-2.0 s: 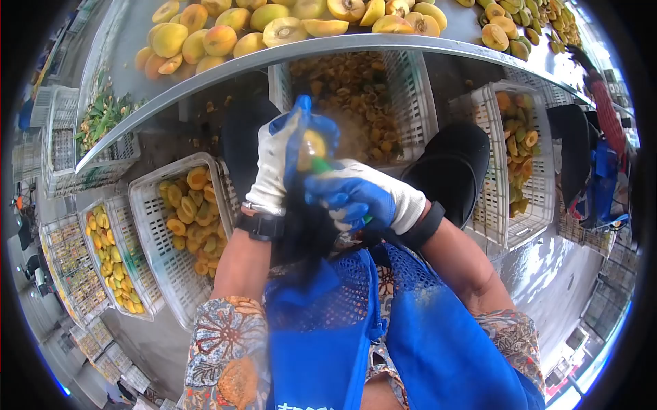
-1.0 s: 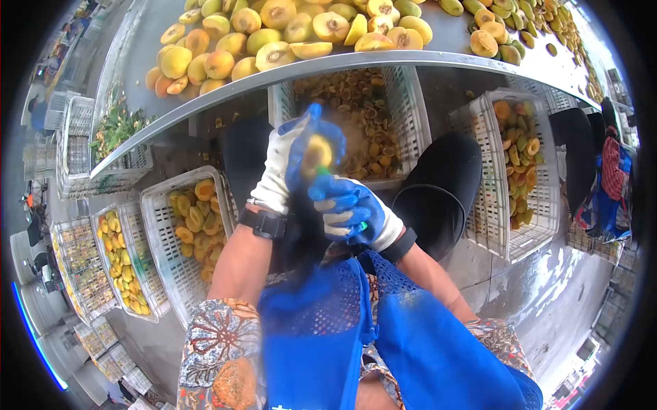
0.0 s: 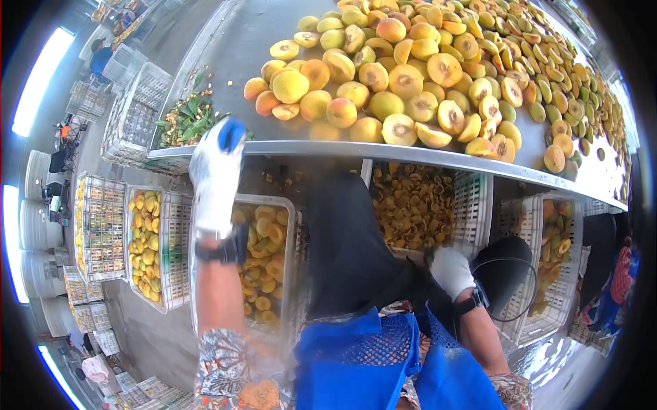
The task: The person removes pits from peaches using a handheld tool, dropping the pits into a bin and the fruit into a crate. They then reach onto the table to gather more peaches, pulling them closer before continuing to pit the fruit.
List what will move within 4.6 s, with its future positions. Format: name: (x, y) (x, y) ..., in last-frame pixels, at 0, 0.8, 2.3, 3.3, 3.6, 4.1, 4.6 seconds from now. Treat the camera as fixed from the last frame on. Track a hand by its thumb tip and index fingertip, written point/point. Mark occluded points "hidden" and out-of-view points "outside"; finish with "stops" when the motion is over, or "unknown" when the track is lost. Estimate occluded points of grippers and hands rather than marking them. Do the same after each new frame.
green-handled pitting tool: hidden (429, 229) (411, 250) (400, 262) (401, 257) (413, 256) (445, 243)
orange-yellow peach half: (267, 104) (315, 178) (403, 233) (394, 240) (395, 237) (404, 234) (400, 208)
left hand: (242, 133)/(227, 120) (285, 152)/(322, 137) (393, 198)/(424, 203) (401, 209)/(409, 226) (398, 203)/(411, 221) (408, 199)/(419, 218) (401, 185)/(415, 200)
right hand: (431, 258)/(438, 254) (420, 239)/(428, 237) (404, 270)/(420, 258) (394, 281)/(386, 281) (403, 265)/(392, 276) (416, 263)/(409, 274) (447, 250)/(447, 260)

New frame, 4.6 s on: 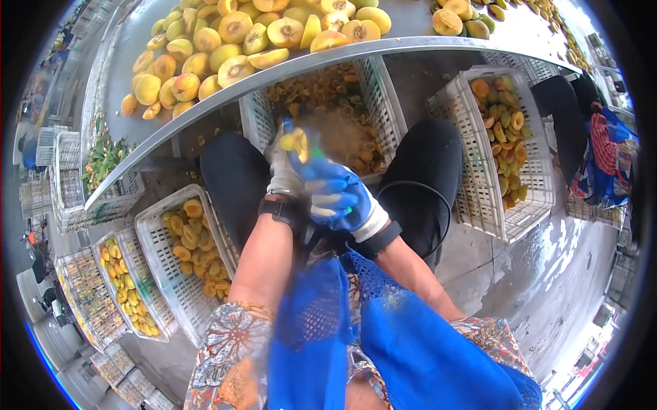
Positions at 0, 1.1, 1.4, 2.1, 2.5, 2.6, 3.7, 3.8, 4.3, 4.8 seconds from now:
green-handled pitting tool: (313, 152) (323, 149) (326, 155) (314, 155) (281, 180) (282, 182) (334, 146) (331, 149) (331, 156) (257, 107)
yellow peach half: (152, 111) (152, 111) (171, 118) (251, 151) (260, 162) (262, 165) (259, 142) (198, 167) hidden hidden
red-blushed peach: (186, 87) (186, 87) (186, 87) (186, 87) (186, 87) (186, 87) (186, 87) (186, 87) (186, 82) (213, 101)
left hand: (281, 121)/(305, 129) (114, 158)/(109, 160) (153, 103)/(146, 111) (210, 127)/(241, 105) (218, 127)/(261, 112) (221, 128)/(263, 116) (226, 100)/(256, 101) (169, 134)/(188, 120) (190, 84)/(168, 69) (200, 109)/(186, 77)
right hand: (325, 159)/(321, 170) (317, 161)/(324, 166) (319, 167)/(326, 172) (302, 173)/(315, 170) (284, 203)/(298, 189) (285, 206)/(298, 193) (329, 158)/(341, 157) (325, 161)/(338, 161) (323, 169)/(335, 174) (243, 82)/(241, 100)

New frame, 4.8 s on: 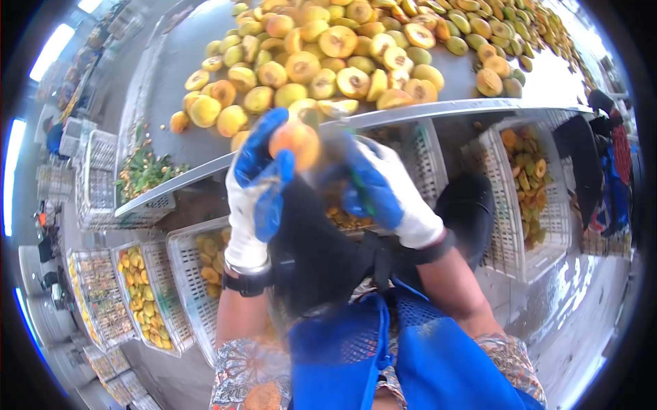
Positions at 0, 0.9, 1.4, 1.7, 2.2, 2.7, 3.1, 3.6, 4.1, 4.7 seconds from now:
green-handled pitting tool: (351, 164) (378, 150) (385, 115) (347, 197) (342, 214) (338, 219) (333, 218) (339, 235) (334, 234) (383, 200)
red-blushed peach: (295, 145) (317, 165) (314, 177) (326, 179) (329, 198) (327, 203) (330, 206) (334, 216) (333, 218) (237, 230)
peach half with pit: hidden (354, 181) (358, 84) stops
left hand: (294, 155)/(276, 117) (286, 148)/(321, 145) (278, 163)/(330, 158) (293, 168)/(337, 160) (303, 180)/(345, 177) (307, 191)/(342, 193) (317, 185)/(338, 192) (316, 186)/(344, 200) (320, 181)/(337, 199) (210, 214)/(229, 194)
right hand: (345, 141)/(330, 152) (367, 158)/(360, 170) (374, 135)/(386, 137) (344, 217)/(354, 195) (341, 237)/(351, 224) (340, 239)/(345, 230) (342, 239)/(346, 222) (334, 248)/(335, 256) (342, 238)/(336, 254) (384, 207)/(393, 202)

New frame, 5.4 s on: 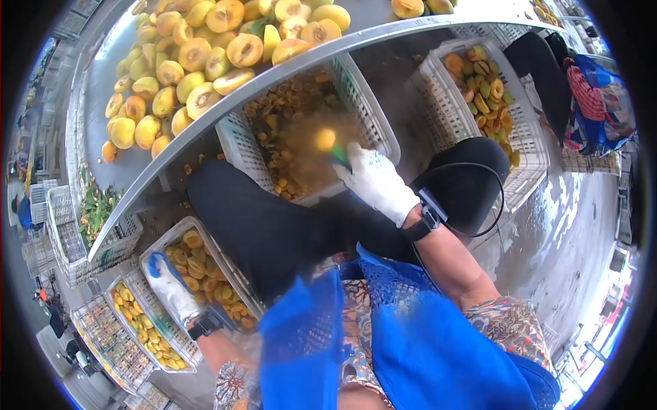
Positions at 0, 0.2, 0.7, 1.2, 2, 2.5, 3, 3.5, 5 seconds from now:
green-handled pitting tool: (338, 155) (333, 155) (353, 169) (367, 162) (379, 115) (313, 128) (305, 174) (296, 143) (292, 216)
peach half with pit: (244, 49) (244, 49) (244, 49) (244, 49) (244, 44) (280, 148) (271, 179) (284, 185) (276, 199)
scooped peach pit with flesh: (324, 138) (317, 138) (312, 148) (285, 129) hidden hidden hidden hidden hidden
left hand: (159, 257)/(150, 252) (186, 187)/(174, 163) (304, 142)/(319, 132) (283, 125)/(286, 116) (238, 55)/(238, 33) (210, 161)/(237, 126) (231, 161)/(262, 136) (250, 169)/(281, 149) (243, 163)/(283, 178)
right hand: (337, 170)/(351, 163) (333, 169)/(347, 161) (357, 182)/(366, 175) (364, 175)/(377, 170) (371, 127)/(365, 132) (294, 150)/(289, 147) (291, 193)/(301, 188) (294, 163)/(300, 141) (287, 232)/(297, 238)

